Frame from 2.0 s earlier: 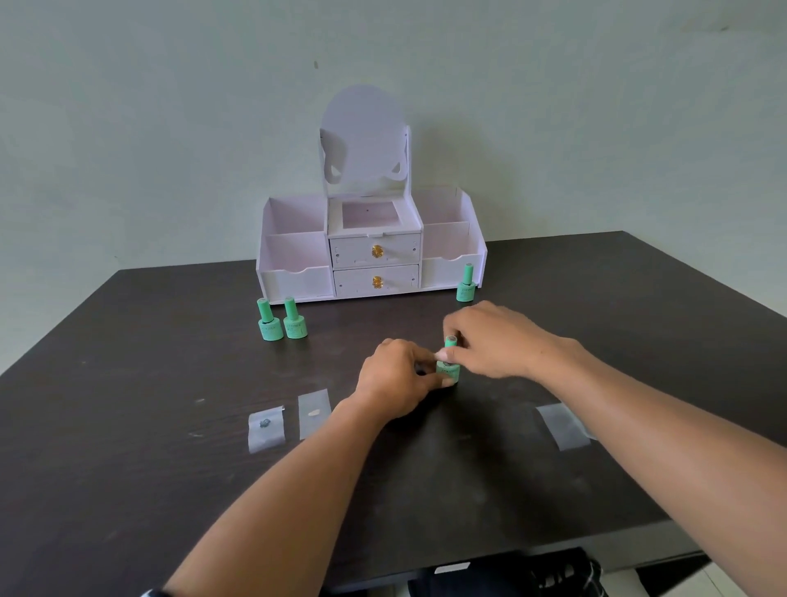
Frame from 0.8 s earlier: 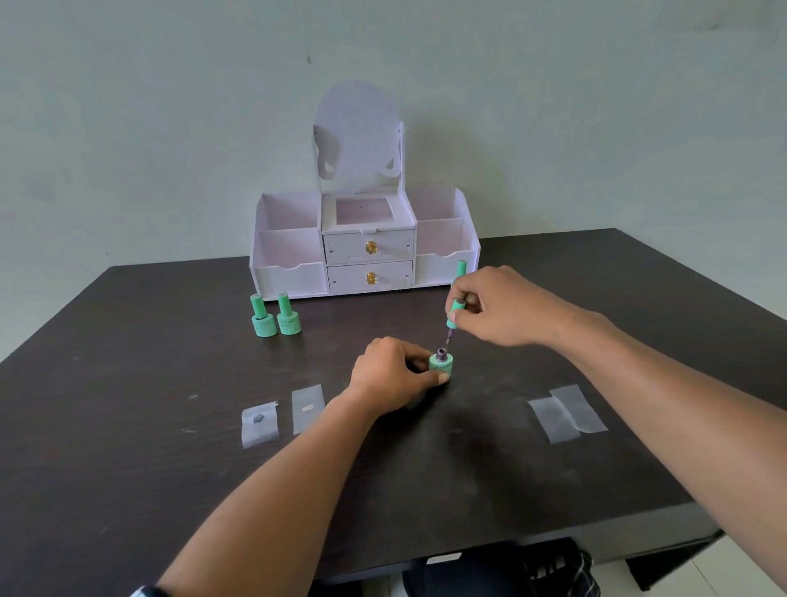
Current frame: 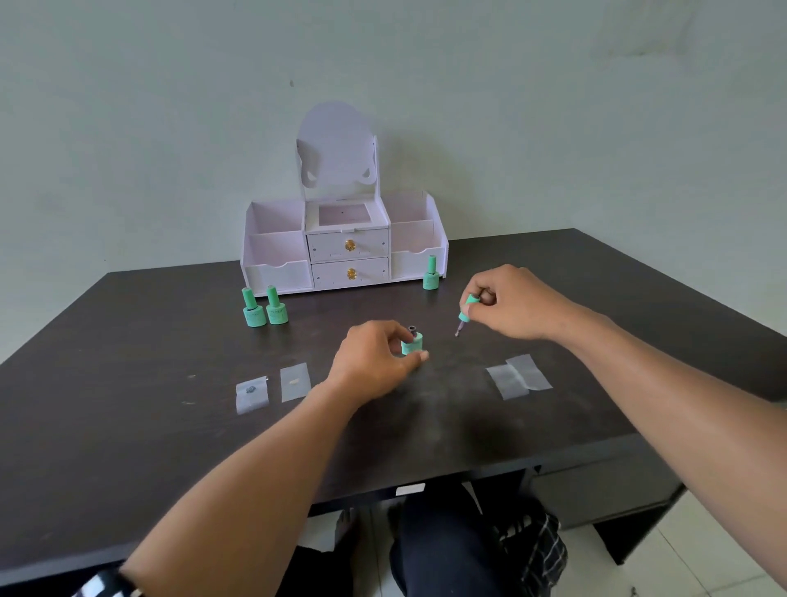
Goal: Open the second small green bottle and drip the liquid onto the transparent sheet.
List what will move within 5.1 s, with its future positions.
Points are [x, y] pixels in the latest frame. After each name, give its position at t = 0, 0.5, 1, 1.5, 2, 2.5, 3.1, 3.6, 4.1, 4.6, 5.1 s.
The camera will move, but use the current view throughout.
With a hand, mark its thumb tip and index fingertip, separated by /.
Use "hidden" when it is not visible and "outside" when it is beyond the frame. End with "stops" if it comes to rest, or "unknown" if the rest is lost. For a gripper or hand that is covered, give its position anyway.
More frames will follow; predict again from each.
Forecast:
green brush cap: [467, 310] [520, 334] [465, 351] [462, 363] [412, 348] [372, 335] [370, 324] [418, 291] [423, 306] [412, 323] [409, 326]
small transparent sheet: [507, 382] [511, 382] [455, 392] [451, 393] [387, 390] [335, 371] [331, 366] stops
left hand: [426, 351]/[411, 340] [513, 382]/[499, 364] [453, 394]/[444, 374] [449, 396]/[439, 376] [387, 388]/[382, 368] [331, 370]/[326, 361] [318, 359]/[326, 348] [383, 343]/[377, 325] [414, 348]/[408, 336] stops
right hand: [469, 309]/[464, 317] [523, 334]/[517, 341] [466, 350]/[461, 357] [463, 363]/[457, 371] [411, 347]/[407, 353] [372, 334]/[366, 341] [369, 322]/[365, 330] [420, 290]/[414, 298] [423, 303]/[417, 309] [390, 319]/[420, 323] [397, 305]/[424, 317]

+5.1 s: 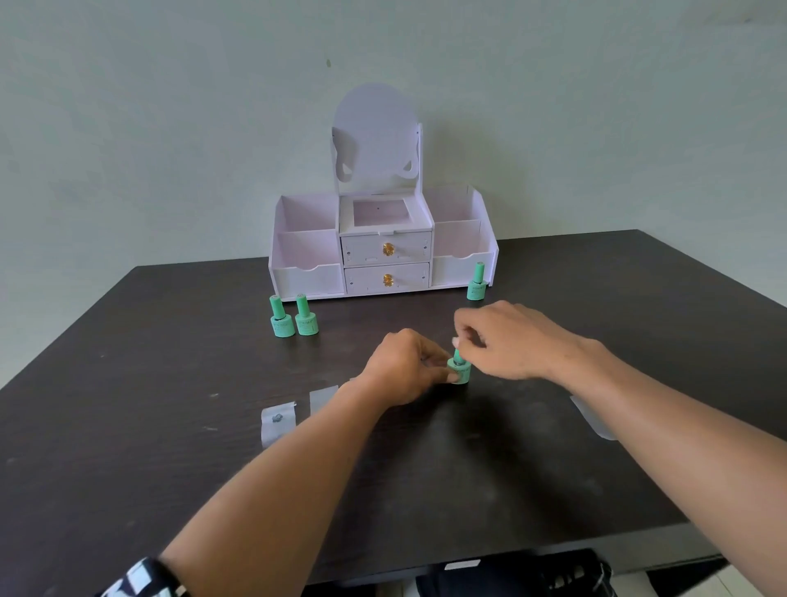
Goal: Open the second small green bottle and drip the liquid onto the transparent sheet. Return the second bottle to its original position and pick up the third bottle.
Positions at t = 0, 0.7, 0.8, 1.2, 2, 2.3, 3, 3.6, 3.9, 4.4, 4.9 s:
small green nail polish bottle: [459, 370] [459, 372] [459, 372] [369, 333] [281, 338] stops
green brush cap: [459, 353] [460, 353] [460, 353] [370, 314] [274, 316] stops
small green nail polish bottle: [476, 291] [476, 291] [476, 291] [476, 291] [476, 291] [476, 291] [475, 289] [474, 303] [475, 341] [475, 375] [475, 376]
green brush cap: [478, 272] [478, 272] [478, 272] [478, 272] [478, 272] [478, 272] [479, 272] [478, 283] [478, 318] [478, 353] [478, 351]
left hand: [455, 375]/[453, 358] [453, 374]/[452, 358] [454, 375]/[453, 357] [353, 339]/[350, 327] [257, 352]/[259, 349] [259, 346]/[258, 346] [444, 302]/[442, 298] [460, 311]/[450, 296] [483, 355]/[467, 333] [481, 384]/[468, 372] [481, 383]/[468, 370]
right hand: [446, 329]/[478, 344] [447, 336]/[471, 346] [448, 338]/[473, 350] [358, 297]/[389, 310] [259, 309]/[286, 308] [271, 295]/[294, 296] [476, 270]/[477, 259] [472, 275]/[475, 280] [466, 309]/[477, 318] [462, 354]/[499, 360] [468, 359]/[476, 346]

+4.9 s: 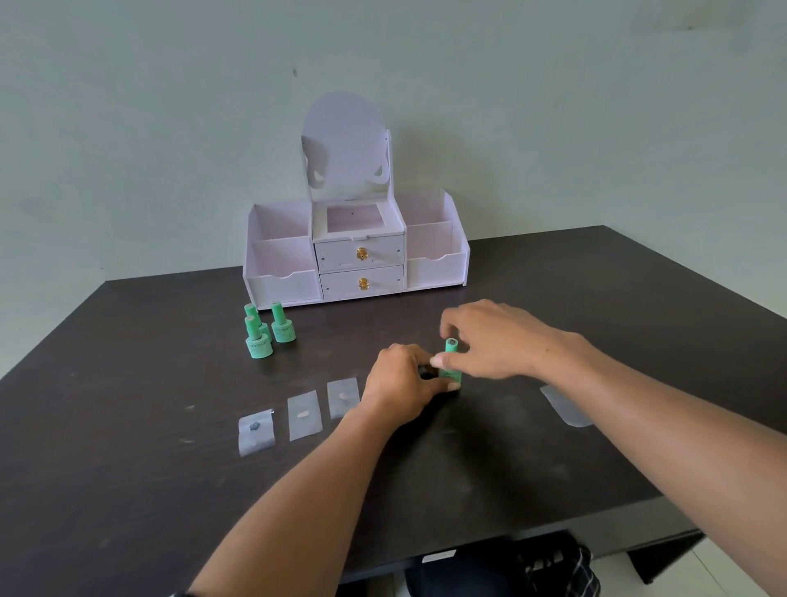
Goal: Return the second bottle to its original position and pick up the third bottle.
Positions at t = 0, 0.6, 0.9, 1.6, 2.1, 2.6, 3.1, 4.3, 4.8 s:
green brush cap: [451, 350] [451, 350] [447, 352] [457, 325] [460, 319] [485, 317] [576, 360] [582, 360] [488, 358]
small transparent sheet: [567, 407] [567, 407] [567, 407] [567, 407] [567, 407] [567, 407] [567, 407] [565, 415] [472, 437]
left hand: [455, 380]/[443, 368] [456, 381]/[444, 366] [456, 382]/[444, 365] [460, 382]/[443, 364] [455, 382]/[446, 359] [453, 381]/[430, 343] [563, 409]/[541, 379] [576, 432]/[550, 400] [480, 455]/[460, 420]
right hand: [439, 357]/[447, 345] [448, 353]/[446, 351] [448, 360]/[432, 350] [457, 320]/[452, 332] [463, 313]/[454, 325] [484, 310]/[478, 322] [585, 358]/[575, 370] [594, 358]/[582, 366] [491, 354]/[483, 367]

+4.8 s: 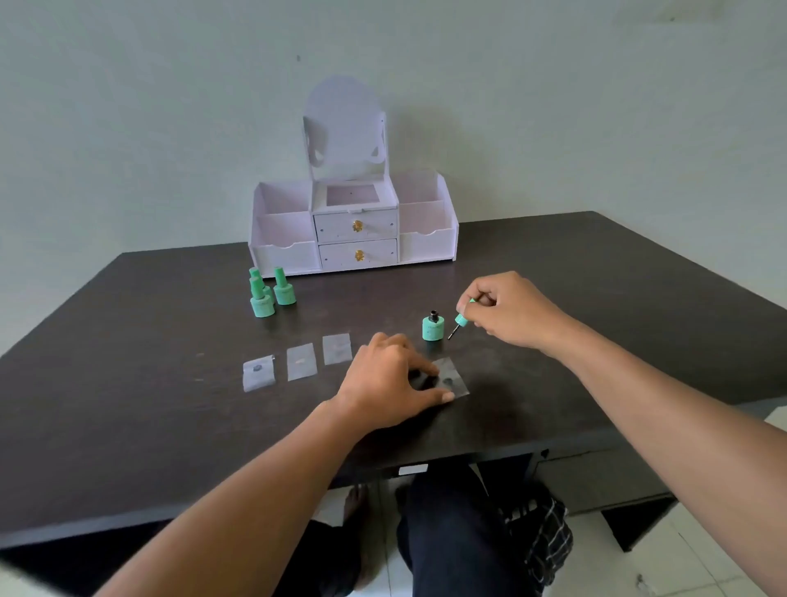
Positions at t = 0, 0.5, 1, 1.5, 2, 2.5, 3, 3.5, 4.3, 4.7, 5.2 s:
small green nail polish bottle: [433, 329] [433, 329] [433, 329] [433, 329] [433, 327] [435, 329] [435, 329] [435, 330] [433, 329] [418, 304] [295, 297]
green brush cap: [466, 314] [421, 302] [413, 289] [447, 280] [447, 287] [435, 304] [432, 309] [432, 309] [434, 308] [419, 285] [293, 278]
small transparent sheet: [449, 379] [383, 345] [367, 338] hidden hidden hidden hidden hidden hidden hidden [368, 340]
left hand: [454, 391]/[439, 366] [388, 355]/[376, 339] [370, 333]/[362, 324] [411, 324]/[399, 317] [435, 335]/[425, 322] [432, 332]/[422, 321] [432, 331]/[427, 321] [432, 332]/[428, 321] [432, 332]/[428, 322] [417, 309]/[411, 292] [257, 304]/[258, 304]
right hand: [466, 306]/[459, 316] [422, 295]/[416, 305] [415, 284]/[407, 293] [448, 274]/[441, 284] [446, 280]/[441, 289] [414, 301]/[441, 305] [419, 282]/[450, 300] [416, 288]/[448, 300] [427, 301]/[440, 303] [411, 272]/[427, 280] [286, 270]/[296, 274]

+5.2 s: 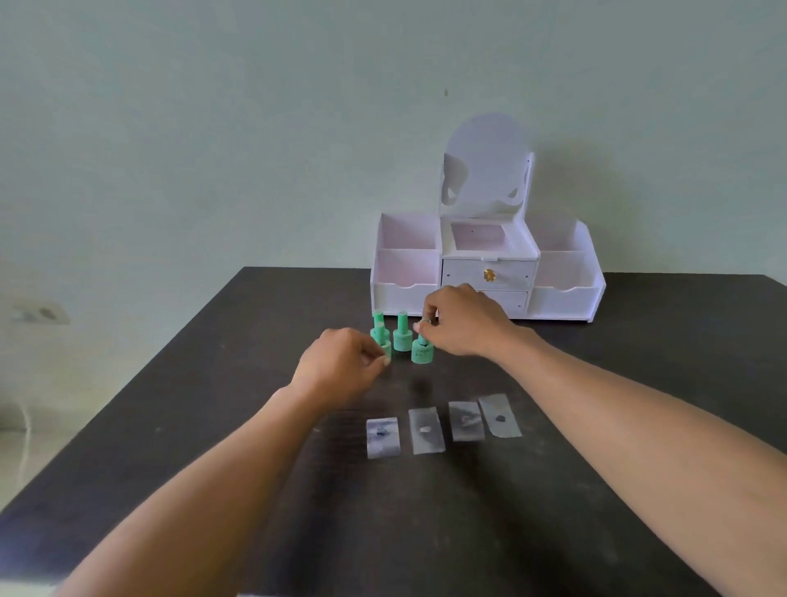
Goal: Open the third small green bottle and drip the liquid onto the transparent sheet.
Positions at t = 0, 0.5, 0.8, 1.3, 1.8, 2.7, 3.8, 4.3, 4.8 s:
small green nail polish bottle: [422, 352] [405, 355] stops
green brush cap: [424, 332] [405, 337] stops
small transparent sheet: [466, 421] [466, 421] [466, 421] [466, 421] [466, 421] [466, 421] [466, 421] [466, 421] [444, 418]
transparent sheet with blue dot: [382, 437] [382, 437] [382, 437] [381, 438] [371, 435] [302, 387] [302, 395] stops
transparent sheet with pale dot: [427, 430] [427, 430] [427, 430] [424, 430] [414, 428] [335, 385] [342, 381] stops
left hand: [386, 357]/[383, 355] [376, 372]/[374, 372] [377, 375]/[376, 370] [388, 450]/[375, 408] [375, 447]/[366, 410] [304, 396]/[306, 365] [337, 376]/[333, 346] [448, 421]/[439, 382] [447, 430]/[438, 395]
right hand: [419, 323]/[428, 327] [395, 326]/[411, 326] [410, 329]/[416, 330] [421, 441]/[415, 405] [408, 442]/[404, 413] [327, 394]/[336, 372] [357, 382]/[358, 355] [493, 409]/[487, 390] [482, 425]/[477, 399]

